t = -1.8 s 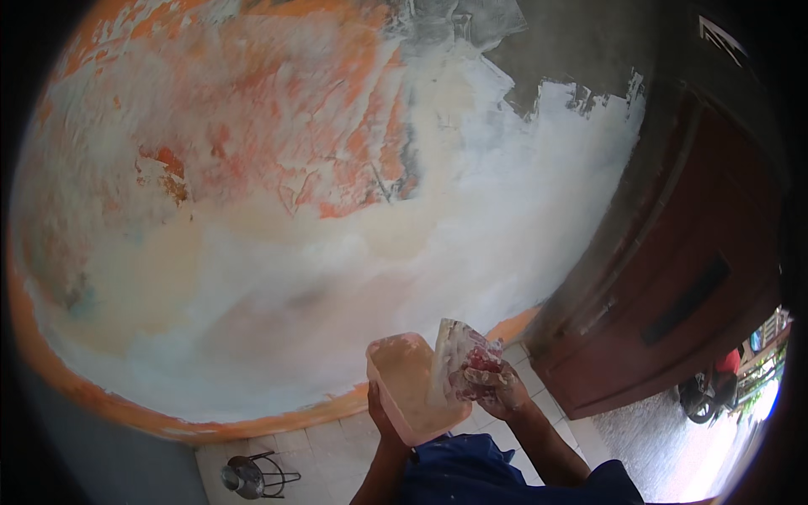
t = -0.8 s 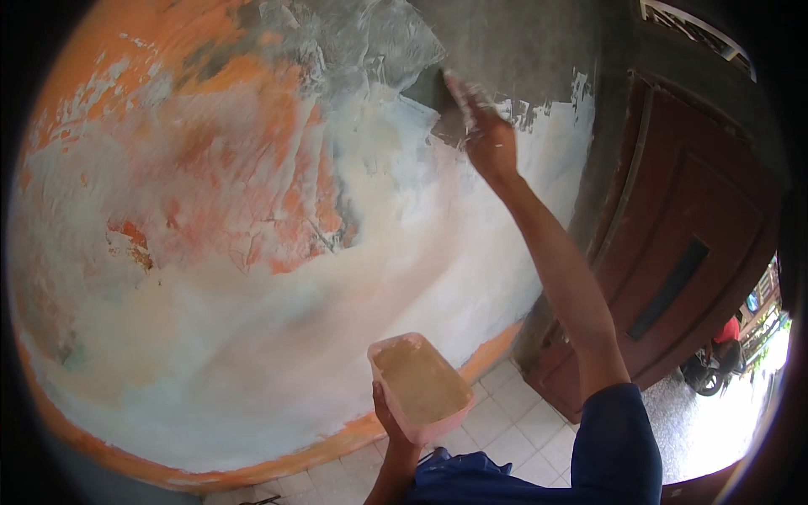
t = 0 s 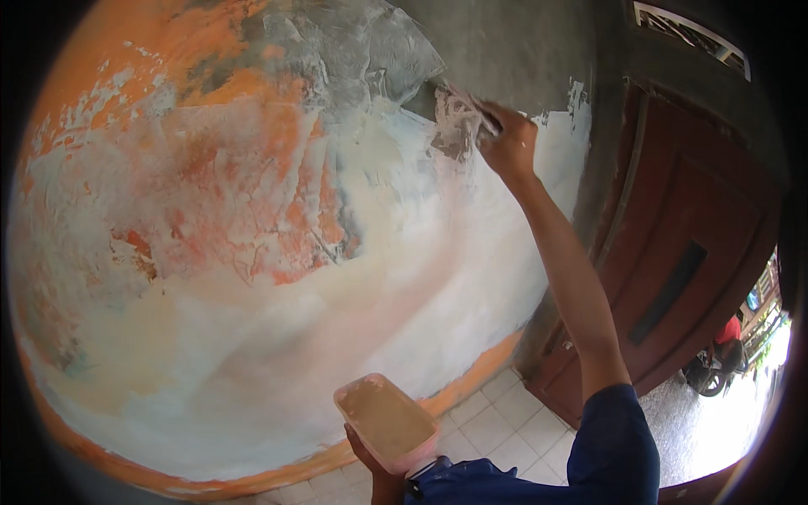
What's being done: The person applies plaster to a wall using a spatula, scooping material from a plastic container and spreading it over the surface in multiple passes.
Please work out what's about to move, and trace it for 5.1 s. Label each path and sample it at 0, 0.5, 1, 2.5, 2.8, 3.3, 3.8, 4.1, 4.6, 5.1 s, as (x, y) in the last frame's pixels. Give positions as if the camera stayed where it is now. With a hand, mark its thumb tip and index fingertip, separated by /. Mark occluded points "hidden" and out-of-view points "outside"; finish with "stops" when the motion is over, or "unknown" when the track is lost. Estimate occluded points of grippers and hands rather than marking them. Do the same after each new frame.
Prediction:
pink plastic plaster container: (386, 423) (373, 425) (364, 438) (352, 450) (348, 456) (351, 449) (341, 453) (339, 459) (338, 461) (338, 472)
red plaster spatula: (467, 106) (461, 142) (457, 188) (445, 223) (465, 114) (477, 158) (431, 244) (466, 173) (459, 217) (432, 253)
left hand: (351, 426)/(377, 400) (370, 437)/(349, 412) (361, 445)/(357, 421) (398, 455)/(355, 442) (397, 461)/(340, 442) (362, 455)/(330, 437) (388, 454)/(330, 442) (386, 459)/(324, 450) (380, 458)/(328, 448) (367, 473)/(318, 461)
right hand: (486, 131)/(478, 103) (474, 155)/(469, 140) (457, 204)/(450, 188) (454, 237)/(448, 223) (479, 134)/(478, 115) (483, 176)/(480, 160) (436, 262)/(429, 249) (479, 196)/(477, 179) (475, 232)/(470, 218) (429, 268)/(422, 254)

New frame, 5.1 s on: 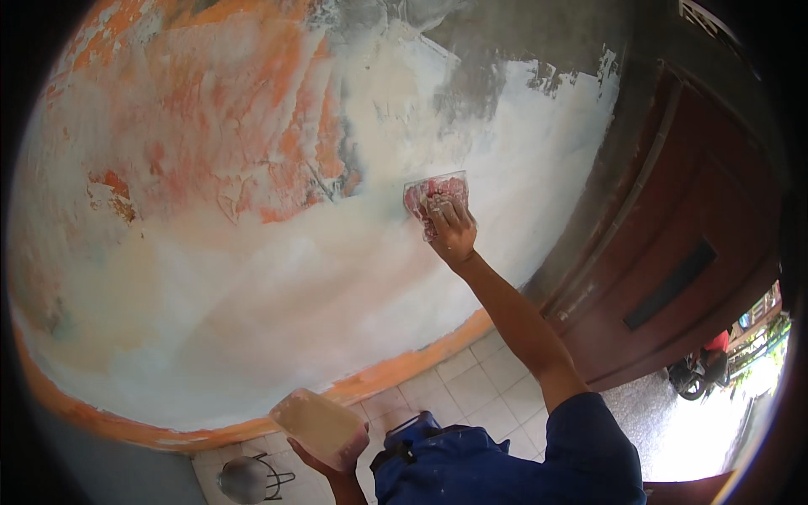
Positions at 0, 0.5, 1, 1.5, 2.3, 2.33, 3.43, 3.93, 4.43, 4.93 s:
red plaster spatula: (436, 198) (492, 82) (464, 142) (438, 166) (451, 81) (448, 94) (446, 194) (476, 112) (525, 36) (463, 186)
left hand: (349, 433)/(300, 416) (310, 444)/(299, 415) (283, 432)/(302, 401) (315, 444)/(313, 418) (286, 453)/(301, 423) (285, 451)/(299, 422) (287, 441)/(301, 414) (296, 444)/(302, 425) (285, 444)/(298, 417) (289, 437)/(305, 411)
right hand: (431, 215)/(425, 199) (504, 104)/(501, 82) (482, 157)/(473, 138) (432, 183)/(430, 170) (458, 98)/(455, 70) (456, 111)/(451, 83) (470, 210)/(450, 190) (477, 133)/(471, 117) (530, 59)/(533, 48) (470, 201)/(460, 185)

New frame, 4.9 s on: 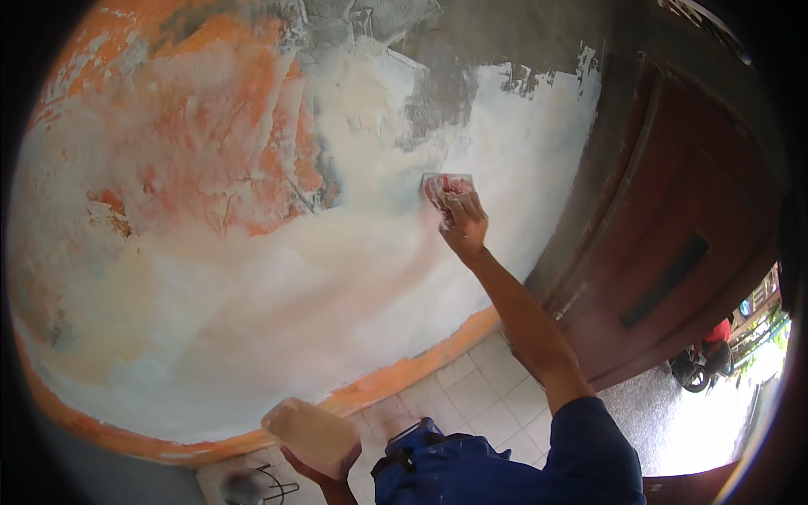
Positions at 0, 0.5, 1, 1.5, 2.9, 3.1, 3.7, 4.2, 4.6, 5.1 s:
pink plastic plaster container: (312, 437) (331, 435) (321, 431) (317, 439) (321, 437) (326, 439) (334, 440) (333, 437) (338, 438) (363, 427)
red plaster spatula: (447, 193) (444, 44) (435, 82) (418, 134) (415, 175) (410, 217) (401, 174) (431, 234) (421, 234) (432, 330)
left hand: (285, 443)/(300, 417) (298, 441)/(313, 414) (290, 439)/(307, 412) (286, 448)/(301, 420) (289, 444)/(305, 416) (294, 449)/(311, 423) (299, 451)/(314, 425) (298, 447)/(316, 420) (304, 447)/(320, 424) (318, 437)/(335, 413)
right hand: (454, 208)/(443, 192) (453, 64)/(454, 54) (452, 111)/(443, 91) (436, 157)/(413, 131) (429, 200)/(420, 181) (403, 237)/(398, 220) (407, 202)/(401, 178) (444, 249)/(422, 234) (418, 245)/(411, 233) (454, 333)/(447, 321)

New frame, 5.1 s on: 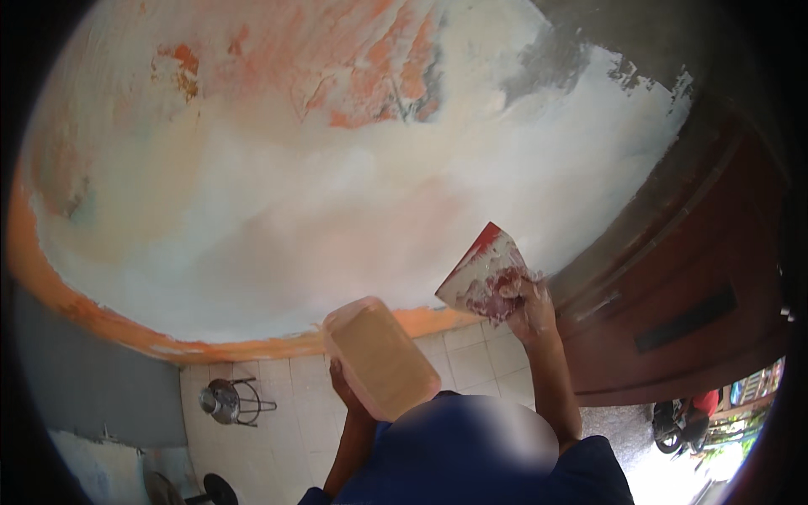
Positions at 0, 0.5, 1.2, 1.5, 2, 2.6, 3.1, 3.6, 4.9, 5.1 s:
pink plastic plaster container: (380, 359) (402, 372) (374, 361) (375, 359) (368, 364) (365, 372) (360, 373) (360, 373) (363, 374) (366, 378)
red plaster spatula: (486, 275) (472, 307) (488, 141) (485, 191) (507, 179) (520, 156) (547, 117) (519, 195) (479, 244) (507, 171)
left hand: (329, 357)/(355, 336) (350, 364)/(380, 344) (333, 359)/(349, 343) (333, 358)/(351, 340) (338, 363)/(346, 346) (327, 374)/(346, 351) (329, 372)/(344, 357) (325, 371)/(346, 352) (325, 373)/(341, 361) (331, 376)/(345, 364)
right hand: (506, 285)/(503, 271) (502, 319)/(494, 301) (475, 175)/(475, 142) (492, 222)/(486, 190) (498, 200)/(498, 174) (512, 180)/(513, 153) (537, 160)/(540, 125) (513, 215)/(509, 184) (479, 249)/(468, 227) (502, 194)/(493, 162)

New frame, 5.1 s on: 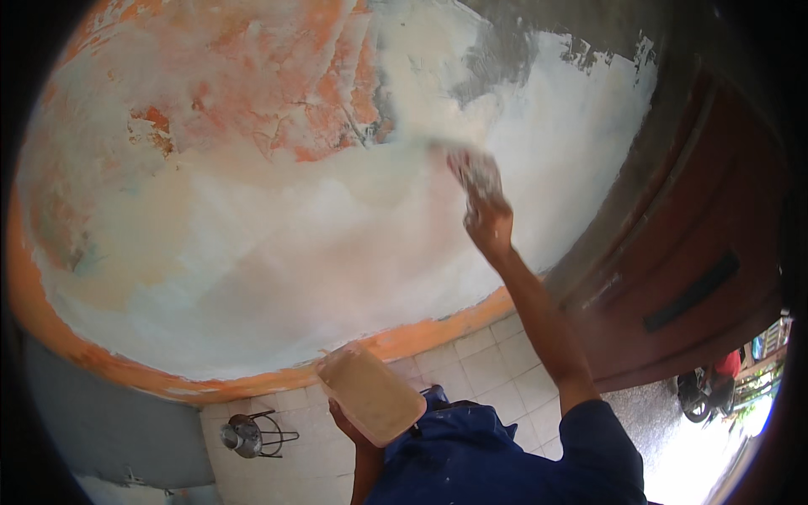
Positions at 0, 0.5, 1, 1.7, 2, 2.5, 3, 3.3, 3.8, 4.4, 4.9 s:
pink plastic plaster container: (370, 394) (363, 394) (390, 391) (393, 404) (393, 404) (398, 405) (398, 407) (401, 396) (415, 362) (401, 366) (394, 361)
red plaster spatula: (475, 174) (467, 222) (492, 323) (408, 395) (405, 396) (394, 390) (406, 384) (434, 372) (460, 294) (558, 82) (510, 108)
left hand: (335, 396)/(348, 383) (329, 399)/(343, 379) (339, 394)/(359, 368) (350, 399)/(367, 376) (344, 399)/(366, 374) (351, 395)/(372, 369) (346, 400)/(372, 375) (354, 390)/(380, 369) (367, 359)/(391, 337) (359, 369)/(382, 349) (353, 364)/(382, 344)
right hand: (475, 198)/(459, 168) (465, 250)/(452, 223) (515, 327)/(509, 313) (422, 400)/(415, 368) (418, 401)/(416, 368) (403, 401)/(399, 364) (420, 375)/(421, 357) (447, 364)/(441, 348) (480, 311)/(469, 286) (551, 106)/(557, 88) (532, 135)/(521, 111)

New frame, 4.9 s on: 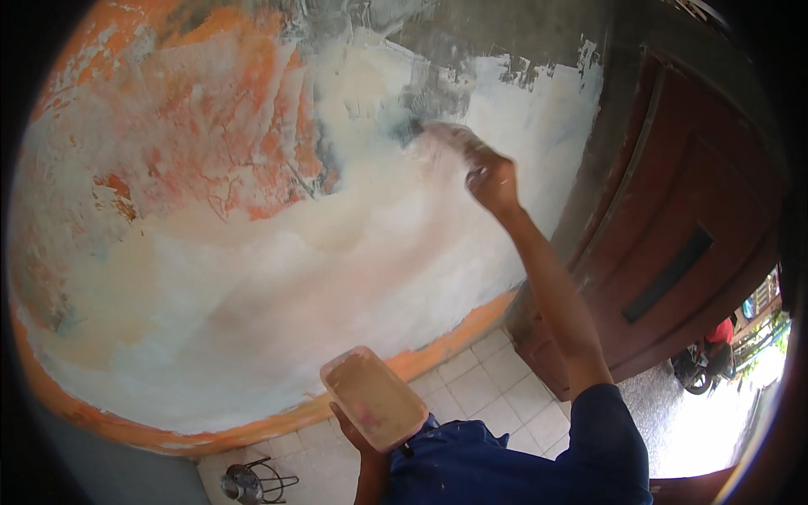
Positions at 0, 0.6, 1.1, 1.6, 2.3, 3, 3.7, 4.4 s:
pink plastic plaster container: (374, 399) (370, 403) (360, 413) (357, 411) (342, 416) (342, 420) (335, 427) (327, 432)
red plaster spatula: (453, 140) (472, 126) (433, 138) (468, 87) (422, 137) (441, 110) (422, 150) (457, 175)
left hand: (335, 406)/(360, 384) (331, 411)/(355, 389) (331, 418)/(349, 397) (328, 420)/(340, 401) (317, 426)/(328, 407) (312, 428)/(328, 407) (304, 438)/(318, 417) (301, 441)/(314, 421)
right hand: (478, 163)/(465, 141) (481, 134)/(474, 113) (437, 162)/(435, 150) (482, 115)/(480, 92) (437, 153)/(430, 139) (465, 138)/(458, 121) (430, 176)/(428, 159) (459, 203)/(459, 172)

